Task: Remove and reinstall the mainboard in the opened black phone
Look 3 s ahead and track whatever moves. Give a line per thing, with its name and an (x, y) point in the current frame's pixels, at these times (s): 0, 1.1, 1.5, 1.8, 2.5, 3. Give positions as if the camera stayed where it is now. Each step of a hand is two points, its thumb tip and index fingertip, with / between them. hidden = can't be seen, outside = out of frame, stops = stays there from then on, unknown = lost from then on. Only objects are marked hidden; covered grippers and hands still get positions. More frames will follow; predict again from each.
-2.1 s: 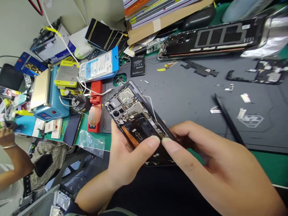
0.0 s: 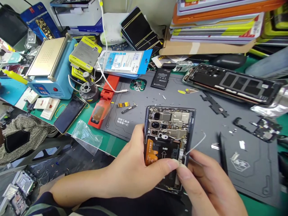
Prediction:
opened black phone: (167, 147) (163, 146) (166, 146) (167, 147) (172, 151) (176, 153)
left hand: (181, 161)/(162, 135) (182, 160)/(160, 133) (181, 167)/(164, 136) (184, 167)/(164, 136) (190, 165)/(167, 135) (194, 172)/(174, 140)
right hand: (171, 163)/(168, 145) (187, 170)/(176, 149) (180, 169)/(180, 150) (183, 170)/(180, 150) (212, 168)/(208, 151) (202, 159)/(204, 162)

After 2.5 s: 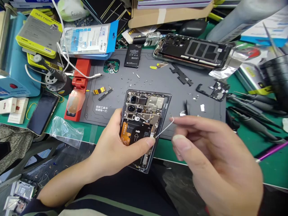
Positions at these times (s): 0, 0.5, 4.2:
opened black phone: (143, 130) (146, 130) (160, 123)
left hand: (156, 138)/(138, 116) (160, 144)/(143, 119) (174, 125)/(153, 104)
right hand: (172, 136)/(168, 122) (164, 130)/(166, 132) (185, 132)/(202, 98)

